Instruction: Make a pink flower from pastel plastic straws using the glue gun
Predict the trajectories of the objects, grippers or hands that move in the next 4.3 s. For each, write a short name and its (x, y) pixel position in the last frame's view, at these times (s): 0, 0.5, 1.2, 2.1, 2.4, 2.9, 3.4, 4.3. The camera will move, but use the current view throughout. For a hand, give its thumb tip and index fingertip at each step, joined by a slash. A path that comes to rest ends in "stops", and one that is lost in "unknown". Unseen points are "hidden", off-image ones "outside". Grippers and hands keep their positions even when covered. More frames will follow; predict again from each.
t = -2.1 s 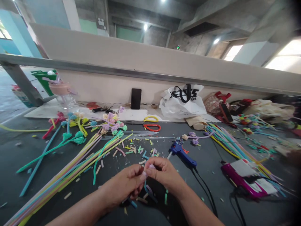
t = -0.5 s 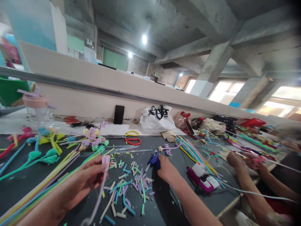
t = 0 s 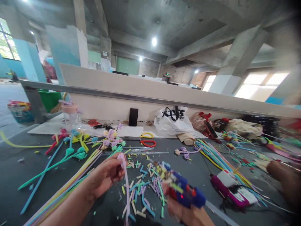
pink straw flower with long stem: (123, 162) (125, 166) (127, 169) (126, 168) (125, 165) (127, 165) (130, 167) (129, 167)
blue hot glue gun: (184, 190) (161, 203) (156, 200) (156, 195) (158, 195) (148, 200) (145, 200) (145, 204)
left hand: (124, 161)/(125, 161) (127, 163)/(126, 168) (129, 165)/(127, 170) (126, 163)/(126, 166) (125, 162)/(127, 165) (125, 158)/(127, 165) (127, 160)/(127, 166) (128, 160)/(128, 169)
right hand: (170, 196)/(164, 194) (155, 216)/(152, 194) (147, 210)/(147, 208) (153, 201)/(152, 203) (152, 201)/(150, 203) (148, 203)/(144, 197) (147, 201)/(142, 192) (149, 204)/(144, 197)

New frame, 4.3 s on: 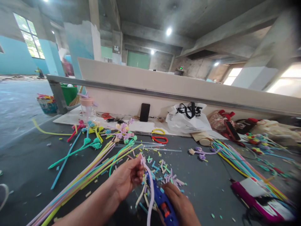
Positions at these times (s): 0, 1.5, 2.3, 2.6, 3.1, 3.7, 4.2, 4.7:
pink straw flower with long stem: (143, 162) (143, 163) (145, 165) (142, 163) (147, 167) (150, 174) (150, 175) (151, 176)
blue hot glue gun: (161, 202) (159, 203) (162, 207) (161, 206) (185, 167) (188, 169) stops
left hand: (142, 155)/(142, 164) (142, 157)/(144, 163) (144, 160)/(145, 166) (142, 158)/(142, 164) (146, 165)/(146, 168) (150, 172)/(152, 173) (150, 174)/(152, 171) (151, 181)/(153, 168)
right hand: (163, 202)/(158, 194) (159, 205)/(158, 198) (161, 206)/(159, 200) (161, 208)/(160, 202) (187, 176)/(188, 168) (154, 175)/(149, 183) (154, 179)/(149, 179) (155, 178)/(151, 179)

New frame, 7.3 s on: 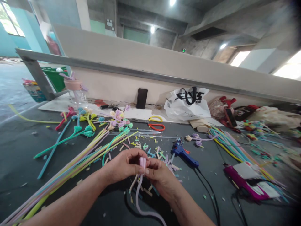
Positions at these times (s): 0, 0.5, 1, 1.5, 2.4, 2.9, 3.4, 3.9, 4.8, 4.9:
pink straw flower with long stem: (142, 165) (152, 156) (148, 140) (145, 143) (138, 143) (146, 154) (143, 156) (152, 149) (146, 158) (146, 158)
left hand: (145, 173)/(147, 163) (141, 153)/(144, 148) (134, 144)/(132, 152) (139, 147)/(141, 150) (134, 147)/(138, 150) (141, 153)/(145, 161) (144, 157)/(139, 163) (144, 156)/(142, 161) (145, 162)/(146, 171) (145, 162)/(145, 171)
right hand: (145, 172)/(144, 169) (153, 159)/(149, 154) (150, 141)/(146, 142) (148, 145)/(145, 143) (152, 140)/(153, 151) (146, 152)/(144, 148) (142, 154)/(143, 153) (153, 146)/(154, 144) (144, 162)/(146, 152) (144, 162)/(145, 152)

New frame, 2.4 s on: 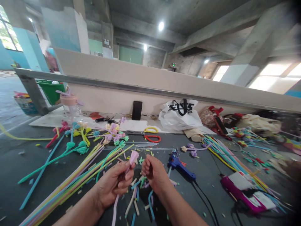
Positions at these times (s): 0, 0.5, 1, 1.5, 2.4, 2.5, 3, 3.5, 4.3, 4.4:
pink straw flower with long stem: (133, 159) (141, 170) (139, 172) (147, 164) (142, 175) (142, 175) (140, 169) (140, 174) stops
left hand: (130, 163)/(133, 167) (137, 170)/(141, 178) (140, 173)/(134, 180) (140, 173)/(138, 178) (140, 179)/(142, 190) (141, 179)/(141, 190) (142, 172)/(139, 185) (140, 173)/(141, 183) (141, 175)/(140, 183) (141, 175)/(140, 183)
right hand: (147, 155)/(149, 167) (141, 168)/(140, 164) (138, 171)/(139, 168) (148, 161)/(150, 159) (140, 180)/(141, 168) (140, 180)/(141, 168) (143, 174)/(142, 162) (142, 171)/(142, 167) stops

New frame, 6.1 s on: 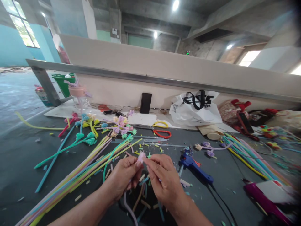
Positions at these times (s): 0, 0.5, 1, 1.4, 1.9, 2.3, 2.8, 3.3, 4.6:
pink straw flower with long stem: (141, 159) (143, 162) (142, 161) (141, 161) (143, 162) (145, 164) (144, 163) (145, 166) (141, 166)
left hand: (143, 160)/(139, 174) (146, 163)/(141, 174) (145, 163)/(140, 174) (143, 163)/(139, 173) (144, 163)/(141, 174) (145, 167)/(141, 177) (145, 166)/(142, 174) (145, 167)/(142, 178) (139, 170)/(135, 177)
right hand: (151, 169)/(142, 158) (147, 165)/(147, 169) (147, 165)/(146, 170) (147, 166)/(147, 171) (150, 165)/(150, 171) (151, 161)/(152, 167) (149, 161)/(150, 167) (148, 167)/(149, 171) (152, 170)/(145, 161)

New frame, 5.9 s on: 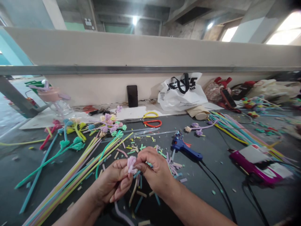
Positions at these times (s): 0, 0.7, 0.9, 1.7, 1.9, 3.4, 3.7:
pink straw flower with long stem: (132, 165) (133, 160) (132, 157) (135, 152) (137, 150) (135, 155) (135, 156)
left hand: (131, 168)/(129, 176) (132, 161)/(130, 172) (133, 159)/(133, 170) (134, 158)/(137, 165) (134, 158)/(132, 165) (128, 158)/(133, 162) (126, 157)/(132, 154)
right hand: (134, 163)/(136, 169) (143, 154)/(140, 152) (134, 164)/(128, 158) (131, 159)/(126, 156) (134, 156)/(130, 157) (136, 159)/(138, 169) (134, 160)/(136, 169)

